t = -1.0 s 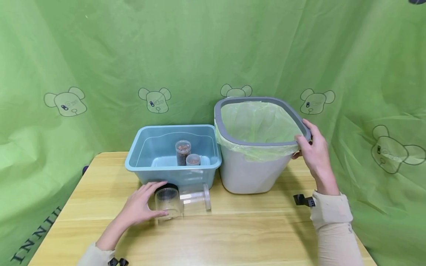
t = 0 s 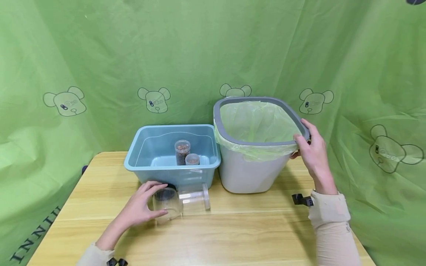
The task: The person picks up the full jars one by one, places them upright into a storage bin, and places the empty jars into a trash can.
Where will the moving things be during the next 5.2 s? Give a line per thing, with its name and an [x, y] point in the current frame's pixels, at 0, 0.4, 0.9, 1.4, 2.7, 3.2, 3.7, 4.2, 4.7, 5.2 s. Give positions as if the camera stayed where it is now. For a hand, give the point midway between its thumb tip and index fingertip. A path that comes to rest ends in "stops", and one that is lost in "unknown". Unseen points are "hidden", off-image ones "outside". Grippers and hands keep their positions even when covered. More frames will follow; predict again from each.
empty clear jar with black lid: [168, 203] [166, 199] [170, 187] [178, 166] [225, 118] [248, 114] [251, 119] [245, 124] [242, 130] [238, 137]
left hand: [178, 197] [178, 193] [181, 185] [187, 167] [232, 118] [255, 113] [260, 116] [259, 122] [259, 126] [259, 125]

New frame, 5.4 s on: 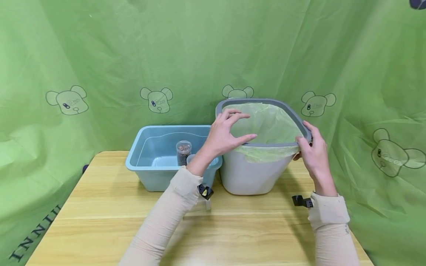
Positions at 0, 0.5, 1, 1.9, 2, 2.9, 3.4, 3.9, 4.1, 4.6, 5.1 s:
empty clear jar with translucent lid: [200, 204] [200, 204] [200, 204] [200, 204] [200, 204] [197, 202] [197, 202] [197, 203] [196, 203] [198, 194] [193, 174]
left hand: [262, 126] [261, 126] [247, 132] [207, 188] [205, 191] [205, 201] [205, 200] [204, 201] [204, 201] [205, 193] [196, 177]

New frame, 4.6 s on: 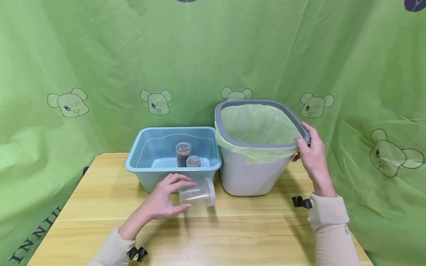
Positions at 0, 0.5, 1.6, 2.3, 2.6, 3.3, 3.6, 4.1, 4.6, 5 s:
empty clear jar with translucent lid: [197, 194] [191, 174] [212, 133] [243, 117] [249, 121] [252, 127] [253, 128] [255, 132] hidden hidden
left hand: [204, 194] [195, 177] [211, 137] [243, 120] [252, 121] [258, 127] stops

